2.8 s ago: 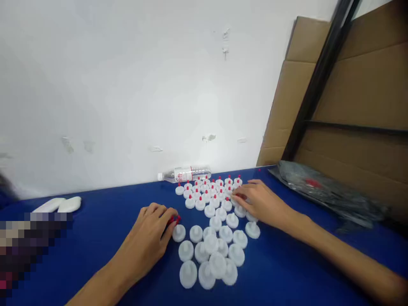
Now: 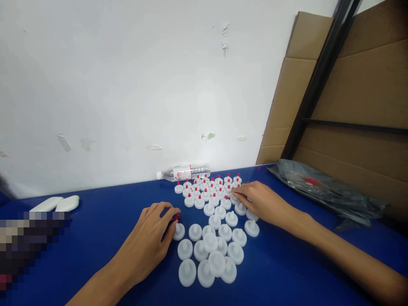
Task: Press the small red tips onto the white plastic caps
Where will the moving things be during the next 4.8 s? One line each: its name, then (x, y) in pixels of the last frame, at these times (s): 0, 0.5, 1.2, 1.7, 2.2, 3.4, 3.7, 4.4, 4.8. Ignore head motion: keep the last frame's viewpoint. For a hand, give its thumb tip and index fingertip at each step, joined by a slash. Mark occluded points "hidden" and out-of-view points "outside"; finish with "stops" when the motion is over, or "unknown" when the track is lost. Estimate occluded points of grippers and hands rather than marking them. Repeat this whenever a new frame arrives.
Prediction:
right hand: (235, 193)/(240, 204) (235, 193)/(237, 201) (235, 193)/(234, 199) (234, 194)/(233, 199) (234, 194)/(234, 201) (234, 196)/(231, 200) stops

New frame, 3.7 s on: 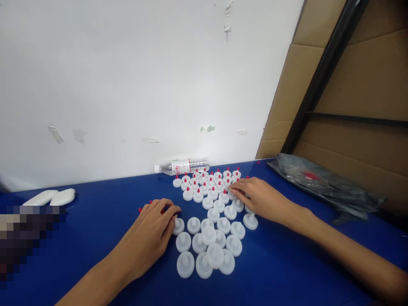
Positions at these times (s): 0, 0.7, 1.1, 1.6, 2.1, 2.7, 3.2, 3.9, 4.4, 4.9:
left hand: (173, 218)/(182, 213) (175, 219)/(183, 214) (175, 220)/(184, 214) (175, 219)/(184, 214) (175, 220)/(184, 215) (178, 218)/(184, 216) (164, 204)/(168, 200) (178, 224)/(188, 201) (166, 209)/(177, 198) (170, 215)/(183, 206)
right hand: (233, 190)/(230, 194) (233, 191)/(229, 194) (232, 192)/(228, 195) (231, 192)/(227, 195) (231, 192)/(228, 196) (232, 190)/(231, 197) (234, 181)/(237, 191) (227, 199)/(214, 193) (227, 200)/(224, 206) (228, 204)/(220, 196)

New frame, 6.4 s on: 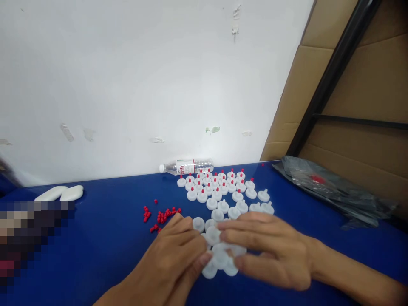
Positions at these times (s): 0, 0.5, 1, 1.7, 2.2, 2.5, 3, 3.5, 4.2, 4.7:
white plastic cap: (231, 247) (236, 187) (227, 197) (228, 199) (228, 199) (228, 199) hidden hidden hidden hidden
white plastic cap: (237, 196) (237, 196) (237, 196) (237, 196) (237, 196) (237, 193) (232, 203) (231, 202) (234, 200) (225, 224)
small red tip: (239, 190) (239, 190) (239, 190) (239, 190) (234, 194) (231, 195) (226, 199) hidden hidden (213, 223)
left hand: (201, 253)/(198, 276) (171, 203)/(175, 206) (170, 202)/(176, 199) (172, 204)/(175, 207) (176, 205)/(175, 210) (173, 207)/(175, 212) (174, 208)/(176, 211) (174, 208)/(177, 213) (175, 208)/(177, 213) (189, 231)/(202, 218)
right hand: (239, 258)/(231, 266) (237, 191)/(231, 187) (232, 195)/(228, 201) (240, 182)/(243, 194) (236, 189)/(245, 203) (235, 189)/(234, 191) (240, 193)/(230, 190) (229, 203)/(223, 203) (235, 199)/(232, 199) (239, 220)/(226, 227)

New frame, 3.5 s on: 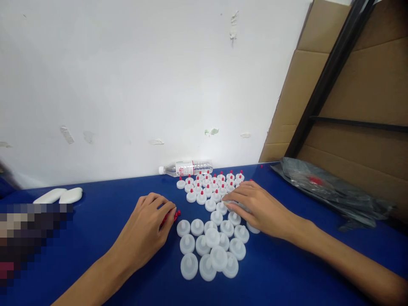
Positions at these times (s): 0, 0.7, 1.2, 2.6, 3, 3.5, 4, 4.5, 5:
white plastic cap: (229, 204) (233, 202) (224, 225) (235, 188) (241, 187) (233, 193) stops
white plastic cap: (239, 189) (239, 189) (239, 189) hidden hidden hidden (241, 187) (238, 182) (229, 220)
small red tip: (241, 183) (241, 183) (241, 183) hidden hidden hidden hidden (230, 175) (219, 224)
left hand: (173, 210)/(176, 215) (174, 210)/(176, 215) (188, 233)/(201, 220) (161, 201)/(160, 216) (172, 205)/(175, 208) (171, 206)/(177, 204) (174, 207)/(177, 210) (171, 208)/(175, 211) (185, 221)/(192, 212)
right hand: (228, 205)/(222, 204) (234, 201)/(231, 200) (237, 222)/(225, 228) (237, 195)/(231, 188) (236, 186)/(234, 184) (236, 185)/(235, 188) (238, 185)/(238, 191) (239, 186)/(231, 178) (231, 227)/(221, 210)

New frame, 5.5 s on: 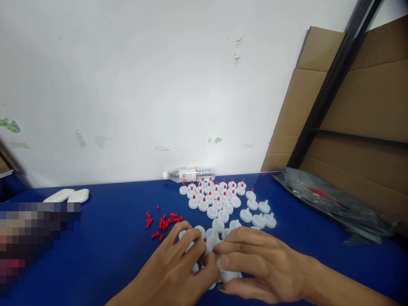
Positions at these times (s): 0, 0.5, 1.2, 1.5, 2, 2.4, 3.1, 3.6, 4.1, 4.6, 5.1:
white plastic cap: (229, 271) (222, 246) (242, 189) (241, 197) stops
white plastic cap: (251, 195) (251, 195) hidden hidden hidden (248, 185) (239, 197) (229, 226) (227, 258) (245, 188) (250, 191)
small red tip: (252, 190) (252, 190) hidden hidden hidden hidden (232, 190) (215, 223) hidden hidden hidden
left hand: (206, 262)/(214, 268) (193, 246)/(187, 273) (178, 215)/(181, 217) (176, 214)/(181, 212) (175, 212)/(178, 212) (173, 213)/(178, 216) (172, 215)/(175, 219) (178, 218)/(182, 214) (201, 257)/(208, 257) (166, 209)/(160, 229) (173, 211)/(176, 212)
right hand: (228, 290)/(216, 263) (226, 256)/(213, 235) (242, 186)/(242, 187) (241, 191)/(242, 194) (245, 192)/(249, 198) (243, 186)/(242, 178) (238, 204)/(234, 193) (231, 235)/(224, 222) (224, 286)/(219, 268) (246, 193)/(239, 185) (250, 185)/(251, 188)

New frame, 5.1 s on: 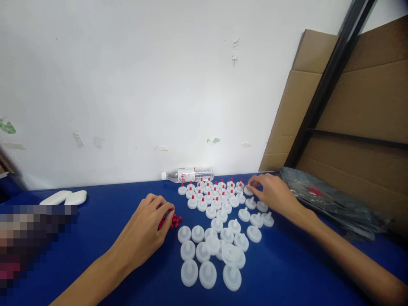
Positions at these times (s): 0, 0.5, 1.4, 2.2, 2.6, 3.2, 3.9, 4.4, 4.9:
white plastic cap: (239, 190) (240, 190) (232, 230) (240, 220) (245, 176) (239, 190) stops
white plastic cap: (240, 184) (240, 184) (240, 184) (240, 184) (240, 184) (242, 182) (243, 180) (226, 234) (225, 258)
small red tip: (240, 184) (234, 196) (219, 225) hidden hidden hidden hidden hidden hidden
small red tip: (242, 179) (242, 179) (242, 179) (242, 179) hidden hidden (244, 174) (216, 230) hidden
left hand: (173, 211)/(176, 212) (169, 212)/(177, 207) (187, 231)/(195, 217) (169, 226)/(172, 241) (170, 209)/(169, 215) (174, 215)/(175, 223) (173, 214)/(177, 218) (203, 242)/(206, 232) (202, 257)/(209, 258)
right hand: (249, 185)/(250, 187) (240, 192)/(234, 186) (228, 246)/(225, 236) (238, 230)/(233, 233) (243, 184)/(237, 173) (240, 190)/(234, 189) (246, 180)/(238, 180) (227, 252)/(231, 246) (222, 269)/(230, 274)

